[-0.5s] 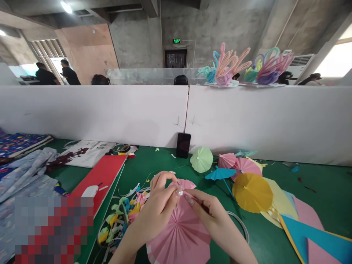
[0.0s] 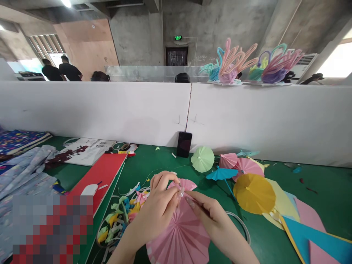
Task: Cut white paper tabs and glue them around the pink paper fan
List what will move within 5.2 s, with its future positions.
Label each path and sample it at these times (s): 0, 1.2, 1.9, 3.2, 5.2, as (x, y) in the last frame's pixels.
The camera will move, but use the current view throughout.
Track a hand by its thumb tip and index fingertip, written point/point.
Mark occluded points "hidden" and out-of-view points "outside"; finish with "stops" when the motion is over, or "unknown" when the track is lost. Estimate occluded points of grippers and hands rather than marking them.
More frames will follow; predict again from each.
round pink pleated paper fan: (179, 230) (185, 230) (198, 241) hidden outside
left hand: (176, 192)/(176, 206) (177, 190)/(183, 196) (195, 207)/(194, 219) outside (70, 223)/(69, 216)
right hand: (188, 203)/(180, 192) (191, 205)/(180, 190) (204, 236)/(189, 210) outside outside

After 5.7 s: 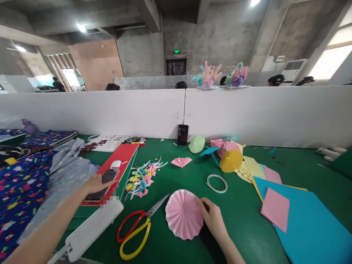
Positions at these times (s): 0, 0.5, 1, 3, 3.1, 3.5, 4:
round pink pleated paper fan: (184, 213) (183, 215) (182, 216) (184, 216) (184, 215) (184, 214) (185, 202)
left hand: (108, 179)/(106, 176) (108, 179)/(105, 176) (106, 182)/(104, 179) (104, 184)/(102, 181) (105, 184)/(103, 182) (113, 179)/(104, 180) (130, 175)/(123, 175)
right hand: (195, 202)/(195, 202) (194, 203)/(194, 200) (194, 204)/(193, 204) (196, 201)/(195, 206) (196, 200)/(195, 206) (195, 201)/(194, 205) (196, 200)/(197, 190)

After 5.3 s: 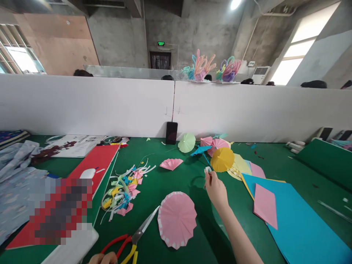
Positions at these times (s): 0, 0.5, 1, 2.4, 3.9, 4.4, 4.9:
red and yellow handled scissors: (133, 241) hidden hidden (140, 156) (121, 145) (131, 146) (125, 146)
white tape roll: (208, 175) (186, 158) (204, 160) (179, 165) (134, 170) (142, 169) (135, 173)
right hand: (202, 173)/(202, 170) (195, 150)/(183, 148) (207, 157)/(202, 157) (178, 170)/(177, 183) unknown

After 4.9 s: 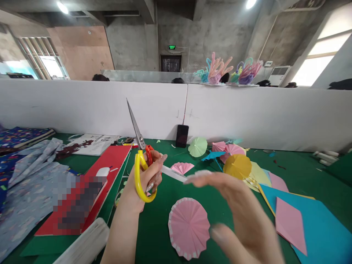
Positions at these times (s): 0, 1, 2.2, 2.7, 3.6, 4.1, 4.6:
red and yellow handled scissors: (142, 150) (154, 152) hidden (175, 159) (168, 153) (172, 158) (154, 159)
white tape roll: (155, 178) (184, 174) (185, 175) (191, 175) (185, 173) (187, 172) (190, 170)
left hand: (167, 156)/(159, 161) (169, 156)/(174, 157) unknown
right hand: (192, 208)/(192, 178) (179, 180)/(178, 191) (188, 173)/(183, 176) (190, 171)/(186, 177) (185, 171)/(179, 177) unknown

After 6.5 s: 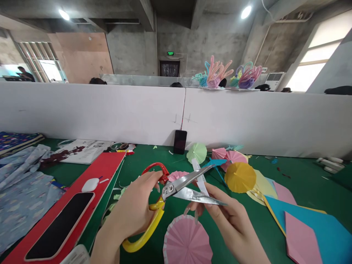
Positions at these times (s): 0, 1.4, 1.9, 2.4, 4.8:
white tape roll: (200, 188) (199, 185) (212, 187) (206, 189) (234, 183)
right hand: (204, 200)/(193, 183) (203, 204)/(190, 211) (214, 198)/(200, 200) (207, 203)/(197, 217) (224, 218)/(230, 174)

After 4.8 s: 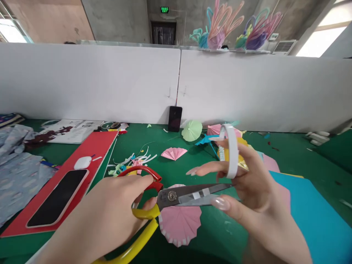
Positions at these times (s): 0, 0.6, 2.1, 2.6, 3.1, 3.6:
red and yellow handled scissors: hidden (164, 199) (136, 153) (151, 159) hidden hidden
white tape roll: (229, 151) (219, 155) (202, 158) (179, 169) (180, 165) (185, 163)
right hand: (213, 188)/(224, 143) (209, 172)/(210, 148) (201, 173)/(188, 156) (173, 179)/(161, 170) (173, 179)/(169, 189) (185, 170)/(173, 165)

